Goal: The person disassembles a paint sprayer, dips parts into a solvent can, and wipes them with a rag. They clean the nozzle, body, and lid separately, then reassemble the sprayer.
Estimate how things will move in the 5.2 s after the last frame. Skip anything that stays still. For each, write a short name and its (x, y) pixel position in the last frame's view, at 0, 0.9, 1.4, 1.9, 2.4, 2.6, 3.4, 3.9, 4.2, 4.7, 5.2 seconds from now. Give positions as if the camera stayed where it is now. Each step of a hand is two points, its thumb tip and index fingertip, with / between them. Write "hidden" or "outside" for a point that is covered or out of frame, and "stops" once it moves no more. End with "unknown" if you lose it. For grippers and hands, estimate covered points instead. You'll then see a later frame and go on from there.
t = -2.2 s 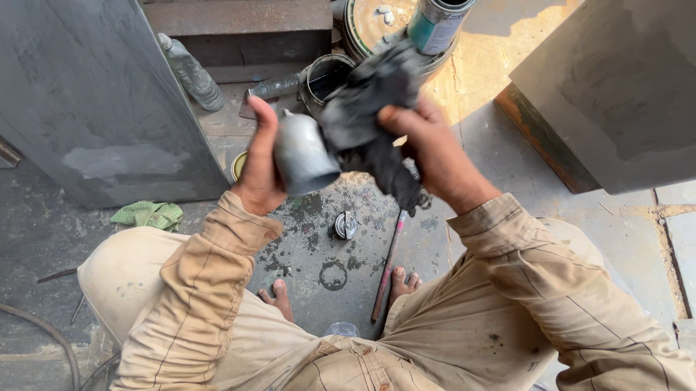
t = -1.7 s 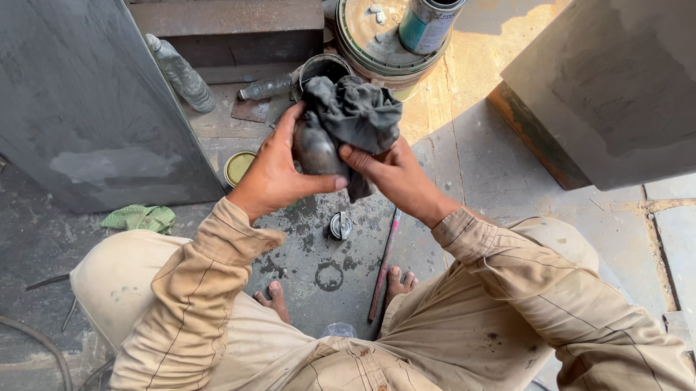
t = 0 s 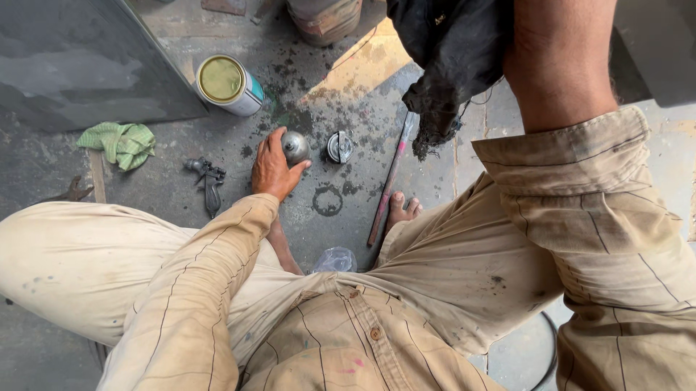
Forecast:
metal sprayer paint cup: (294, 147) (290, 134) (238, 49) (297, 76) (299, 90) (289, 64) (212, 29) (209, 31) (232, 15) (260, 14) (299, 52)
dark grey rag: hidden hidden (361, 27) (338, 82) (343, 176) (349, 134) (384, 19) (376, 66) (339, 51) (299, 65) (330, 112)
left hand: (309, 166)/(283, 126) (302, 143)/(280, 124) outside (277, 62)/(309, 71) (293, 71)/(310, 80) (259, 43)/(294, 44) outside outside outside outside (277, 44)/(307, 26)

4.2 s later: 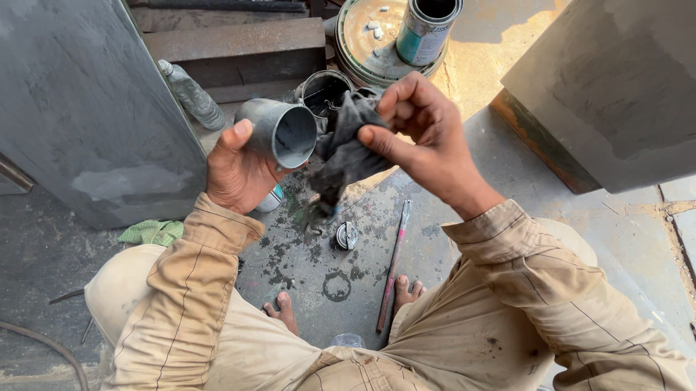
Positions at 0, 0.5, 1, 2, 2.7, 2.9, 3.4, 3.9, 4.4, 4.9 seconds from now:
metal sprayer paint cup: (278, 131) (295, 129) (319, 151) (271, 131) (247, 110) (251, 113) (318, 146) (323, 145) (307, 143) (213, 116)
dark grey rag: (348, 150) (320, 159) (340, 189) (322, 176) (370, 118) (320, 150) (330, 210) (329, 205) (320, 195) (348, 146)
left hand: (241, 126)/(279, 111) (277, 123)/(311, 120) (306, 146)/(324, 134) (241, 117)/(264, 104) (188, 105)/(252, 91) (203, 99)/(266, 95) (303, 149)/(316, 128) (304, 144)/(328, 132) (299, 145)/(307, 117) (157, 95)/(235, 92)
right hand: (367, 136)/(384, 118) (332, 210)/(301, 163) (334, 210)/(334, 195) (343, 192)/(304, 164) (398, 120)/(392, 81) (369, 189)/(322, 142) (339, 206)/(323, 182) (340, 196)/(339, 191) (344, 201)/(312, 184) (373, 125)/(378, 99)

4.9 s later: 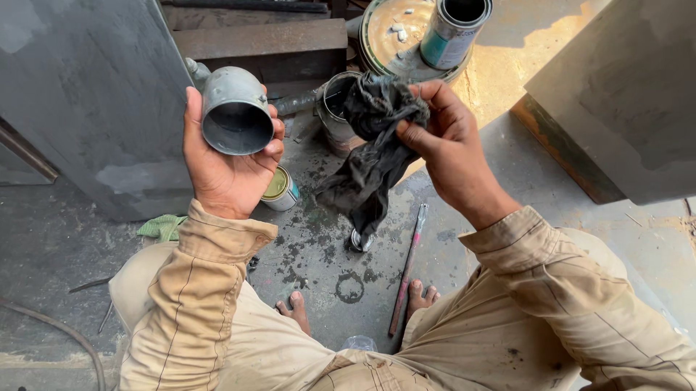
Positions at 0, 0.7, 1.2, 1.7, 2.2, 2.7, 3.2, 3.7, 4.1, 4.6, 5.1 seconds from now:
metal sprayer paint cup: (236, 112) (370, 114) (428, 118) (385, 118) (313, 176) (325, 173) hidden (301, 112) (357, 111) hidden hidden
dark grey rag: (370, 147) (344, 153) (342, 185) (358, 188) (356, 153) (364, 179) (382, 210) (403, 133) (343, 146) (352, 169) (350, 179)
left hand: (183, 90)/(258, 89) (304, 125)/(326, 117) (319, 140)/(333, 111) (312, 133)/(290, 92) (343, 175)/(336, 118) (340, 172)/(336, 117) (335, 162)/(315, 112) (231, 96)/(283, 95) (283, 110)/(322, 112) (318, 133)/(336, 128) (317, 131)/(333, 126)
right hand: (397, 126)/(402, 99) (356, 189)/(335, 155) (356, 198)/(345, 174) (346, 165)/(338, 153) (363, 159)/(363, 146) (363, 157)/(371, 145) (383, 134)/(383, 137) (412, 107)/(414, 93) (369, 189)/(358, 172) (349, 203)/(352, 185) (346, 203)/(341, 174)

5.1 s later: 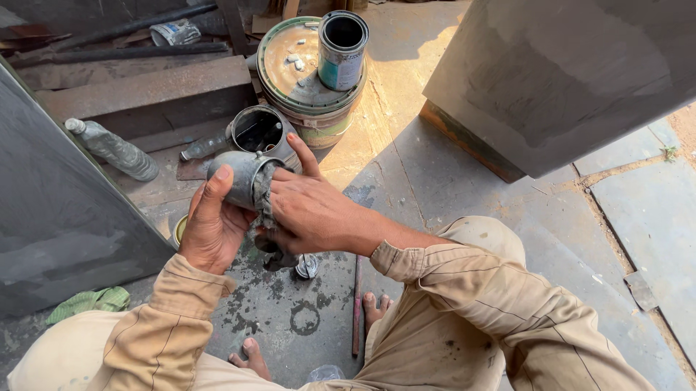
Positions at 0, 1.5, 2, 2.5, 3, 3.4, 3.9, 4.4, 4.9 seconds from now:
metal sprayer paint cup: (241, 179) (264, 230) (275, 324) stops
dark grey rag: (269, 212) (352, 156) (360, 155) (370, 154) (294, 172) (265, 190) (274, 196) (285, 179) (297, 182)
round metal sprayer lid: (307, 266) (307, 266) (307, 266) (294, 201) (236, 158) (225, 152) (244, 159) (251, 167) (265, 179)
left hand: (223, 171)/(244, 163) (279, 256)/(263, 224) (296, 269)/(294, 228) (304, 223)/(284, 185) (209, 174)/(260, 140) (216, 176)/(256, 145) (229, 177)/(268, 152) (268, 202)/(264, 133) (294, 211)/(272, 142)
right hand: (269, 236)/(257, 209) (360, 129)/(366, 131) unknown

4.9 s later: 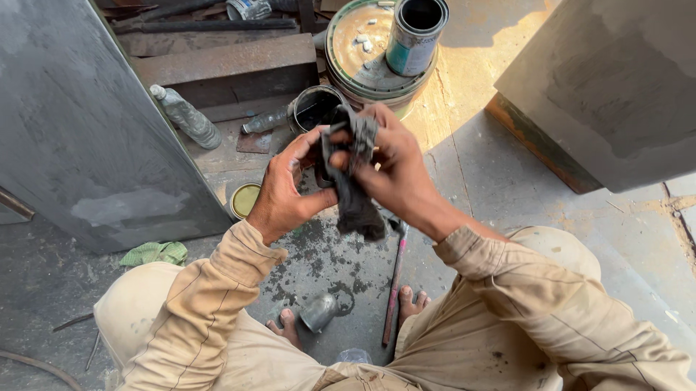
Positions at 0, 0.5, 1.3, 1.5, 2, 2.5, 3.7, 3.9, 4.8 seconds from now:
dark grey rag: (353, 168) (356, 149) (350, 171) (354, 155) (349, 182) (357, 166) (349, 166) stops
round metal sprayer lid: (325, 163) (338, 174) (328, 173) (333, 177) (330, 175) (330, 163) (330, 173) (336, 181) (333, 179)
right hand: (339, 155)/(336, 137) (357, 157)/(333, 138) (344, 181)/(335, 160) (347, 168)/(340, 152) (343, 177)/(340, 148) (363, 138)/(353, 137) (347, 172)/(345, 154) (344, 169)/(344, 150) (345, 175)/(336, 155)

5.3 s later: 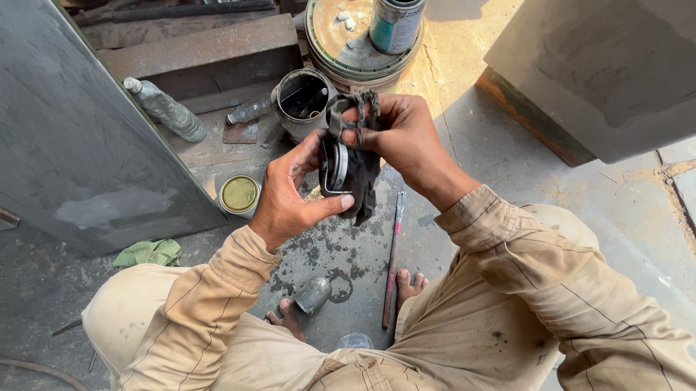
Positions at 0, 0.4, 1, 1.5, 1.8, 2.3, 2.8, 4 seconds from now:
dark grey rag: (359, 152) (334, 147) (361, 137) (352, 180) (360, 126) (333, 170) (337, 144) (349, 159)
round metal sprayer lid: (335, 166) (319, 166) (327, 160) (335, 168) (318, 153) (315, 167) (328, 175) (338, 175)
left hand: (347, 201)/(324, 129) (342, 192)/(324, 125) (343, 192)/(332, 134) (347, 197)/(336, 137) (334, 184)/(321, 129) (338, 190)/(331, 140) (346, 193)/(334, 138) (350, 201)/(342, 149)
right hand: (348, 134)/(348, 120) (329, 169)/(321, 141) (353, 127)/(348, 115) (343, 138)/(340, 132) (379, 116)/(368, 104) (339, 172)/(329, 142) (336, 164)/(335, 141) (342, 125)/(337, 112)

